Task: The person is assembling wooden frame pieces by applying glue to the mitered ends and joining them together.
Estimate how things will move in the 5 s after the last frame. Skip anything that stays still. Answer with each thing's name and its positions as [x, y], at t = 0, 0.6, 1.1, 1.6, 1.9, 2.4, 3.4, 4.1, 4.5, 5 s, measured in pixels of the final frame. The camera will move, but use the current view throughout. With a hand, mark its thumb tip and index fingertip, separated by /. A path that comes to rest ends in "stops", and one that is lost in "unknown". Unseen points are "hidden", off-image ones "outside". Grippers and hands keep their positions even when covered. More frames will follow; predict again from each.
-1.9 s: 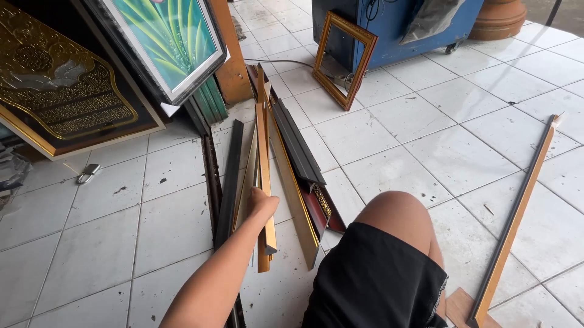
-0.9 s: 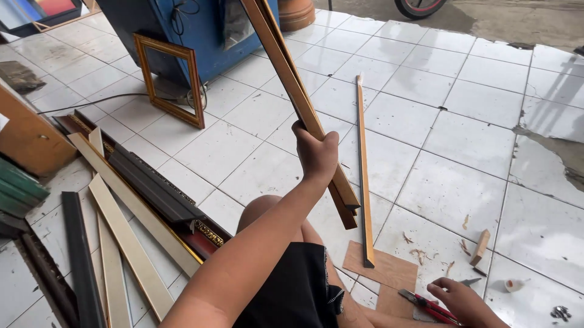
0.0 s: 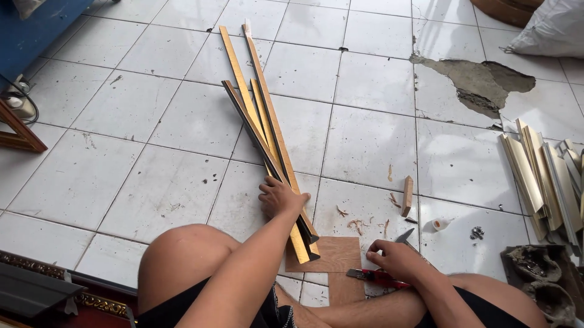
long gold frame strip: [275, 128] [275, 128] [275, 128] [275, 128] [233, 153] [264, 155] [340, 131] [342, 130] stops
long gold frame strip: [255, 123] [225, 137] [216, 149] stops
short gold frame strip: [276, 153] [246, 166] [242, 169] stops
short gold frame strip: [268, 159] [232, 164] [228, 176] [224, 184] [217, 178] stops
left hand: [306, 192]/[270, 183] [268, 194]/[247, 190] [276, 197]/[238, 192] [259, 201]/[241, 201] [278, 216]/[287, 207] [326, 223]/[343, 218] [347, 213]/[338, 205] [343, 207]/[336, 199] [343, 206]/[339, 198] [349, 213]/[340, 191]
right hand: [372, 255]/[372, 256] [379, 256]/[379, 257] [379, 258]/[379, 259] [380, 258]/[380, 258] [379, 259]/[377, 257] [346, 242]/[349, 239] [354, 245]/[360, 231] [354, 239]/[359, 227] [353, 230]/[357, 222] [356, 228]/[354, 223]

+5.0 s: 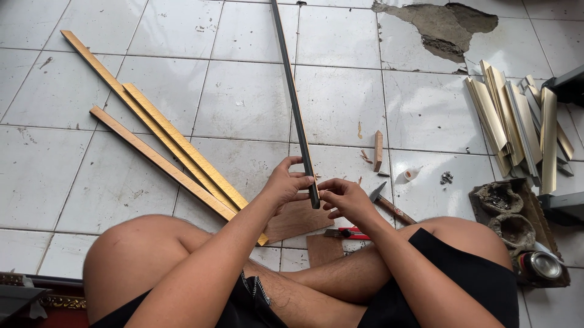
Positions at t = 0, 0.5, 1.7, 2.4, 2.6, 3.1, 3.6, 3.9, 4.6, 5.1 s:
long gold frame strip: [293, 91] [296, 96] [300, 91] [295, 90] [294, 87] [285, 71] [267, 73] [262, 68] [246, 79] [259, 88]
translucent protective film: hidden hidden [326, 188] [318, 186] [320, 181] [311, 169] [305, 110] [307, 92] [301, 51] [293, 75]
left hand: [312, 181]/[301, 160] [316, 184]/[301, 165] [317, 184]/[302, 164] [306, 181]/[297, 166] [305, 180]/[297, 165] [304, 173]/[299, 166] [291, 172]/[296, 166] [289, 168]/[294, 163] [284, 173]/[278, 163] [268, 182]/[258, 170]
right hand: [320, 195]/[320, 190] [320, 202]/[322, 191] [320, 198]/[337, 193] [325, 192]/[339, 187] [332, 186]/[334, 181] [323, 180]/[319, 174] [340, 163]/[334, 159] [354, 153]/[347, 144] [354, 154]/[347, 143] [321, 186]/[319, 180]

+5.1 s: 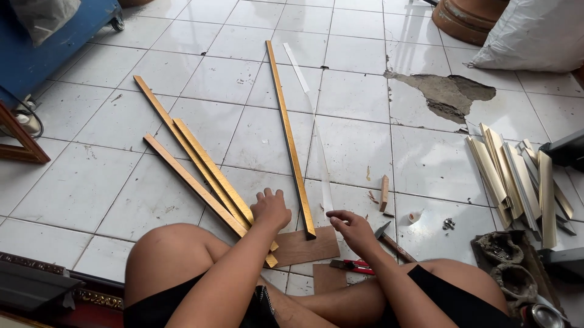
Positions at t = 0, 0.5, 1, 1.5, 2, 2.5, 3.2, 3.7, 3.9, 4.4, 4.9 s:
long gold frame strip: [199, 165] [199, 165] [199, 165] [199, 165] [199, 165] [199, 165] [199, 165] [199, 165] [199, 165] [213, 162] [251, 151]
short gold frame strip: [222, 180] [227, 179] [231, 168] [271, 171] [294, 166] [314, 164] [303, 164] [281, 167] [290, 163] stops
translucent protective film: [315, 123] [308, 127] [313, 126] [311, 123] [311, 123] [311, 123] [319, 168] [316, 141] [312, 141] [313, 143] [312, 136]
left hand: [284, 212]/[275, 201] [274, 223]/[267, 211] [278, 216]/[269, 201] [301, 209]/[292, 198] [310, 212]/[301, 199] [320, 211]/[306, 195] [313, 210]/[307, 204] [294, 211]/[292, 208] [275, 200]/[265, 195] [269, 206]/[252, 204] [291, 200]/[282, 190]
right hand: [332, 219]/[330, 214] [331, 220]/[335, 227] [341, 215]/[337, 212] [330, 222]/[328, 218] [327, 236]/[327, 234] [328, 237]/[326, 232] [354, 213]/[347, 214] [376, 203]/[364, 212] [366, 202]/[364, 220] [355, 216]/[351, 205] [326, 232]/[323, 232]

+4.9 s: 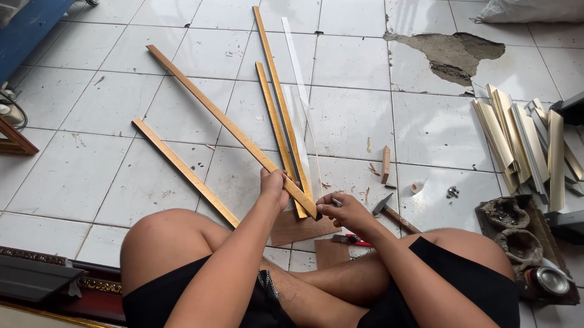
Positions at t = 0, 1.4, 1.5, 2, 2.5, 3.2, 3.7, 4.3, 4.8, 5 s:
long gold frame strip: [233, 129] [258, 109] [253, 103] [241, 105] [263, 101] stops
short gold frame strip: [185, 172] [185, 172] [185, 172] [185, 172] [185, 172] [275, 149] [279, 145] [280, 141] stops
translucent protective film: [304, 109] [303, 152] [306, 141] [308, 112] [310, 118] [307, 120] stops
left hand: [285, 178]/[276, 168] [280, 168]/[273, 163] [278, 172]/[272, 165] [270, 179]/[264, 164] [233, 208]/[217, 206] [284, 166]/[286, 162] [287, 166]/[285, 163] [294, 173]/[280, 155] [298, 177]/[286, 162] [298, 177]/[285, 163]
right hand: [320, 208]/[318, 208] [335, 193]/[332, 189] [344, 184]/[337, 182] [361, 178]/[356, 174] [365, 171]/[366, 184] [324, 197]/[321, 200] [314, 204]/[313, 205] [315, 207]/[315, 202] [319, 211]/[319, 206] [319, 209]/[319, 204]

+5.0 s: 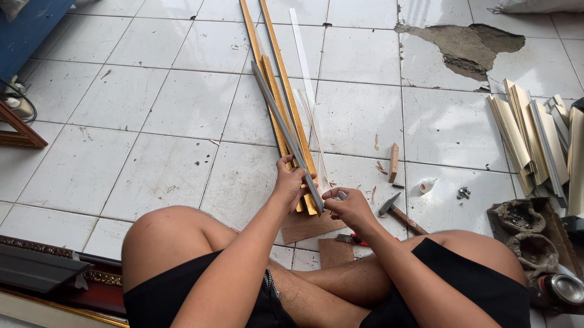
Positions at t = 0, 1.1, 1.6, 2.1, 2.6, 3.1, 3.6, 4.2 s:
short gold frame strip: [287, 137] [286, 139] [276, 141] [255, 138] [259, 142] stops
translucent protective film: [311, 109] [311, 111] [315, 150] [316, 130] [311, 153] [312, 153] [329, 164] [332, 175]
left hand: [303, 173]/[290, 157] [303, 174]/[289, 159] [294, 171]/[280, 162] [275, 168]/[261, 166] [312, 154]/[327, 172] [322, 216]/[316, 218] [317, 176]/[319, 185] [324, 170]/[331, 167]
right hand: [324, 205]/[324, 201] [324, 203]/[326, 198] [336, 190]/[334, 184] [350, 177]/[350, 175] [326, 208]/[324, 206] [333, 216]/[323, 187] [363, 176]/[349, 178] [329, 200]/[333, 183]

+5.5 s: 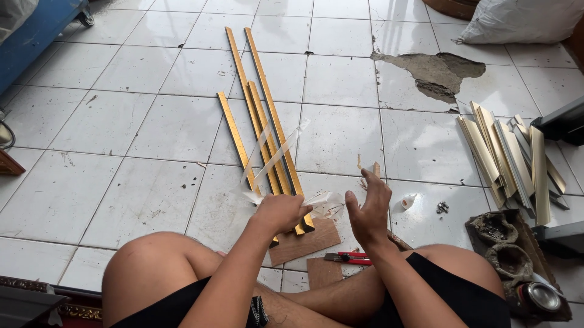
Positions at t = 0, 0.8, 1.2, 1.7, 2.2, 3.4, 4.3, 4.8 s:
translucent protective film: [278, 187] [317, 190] [319, 198] [340, 191] [329, 191] [323, 200] [318, 197] [318, 199]
left hand: [313, 205]/[296, 215] [313, 184]/[317, 188] [324, 191]/[318, 185] [316, 174]/[305, 186] [334, 193]/[340, 200] [319, 199]/[310, 193] [310, 193]/[307, 192] [312, 207]/[317, 204]
right hand: [347, 195]/[357, 172] [331, 204]/[323, 197] [309, 213]/[312, 213] [335, 194]/[334, 203] [321, 207]/[322, 216] [321, 211]/[319, 227] [319, 208]/[312, 216] [327, 205]/[325, 207]

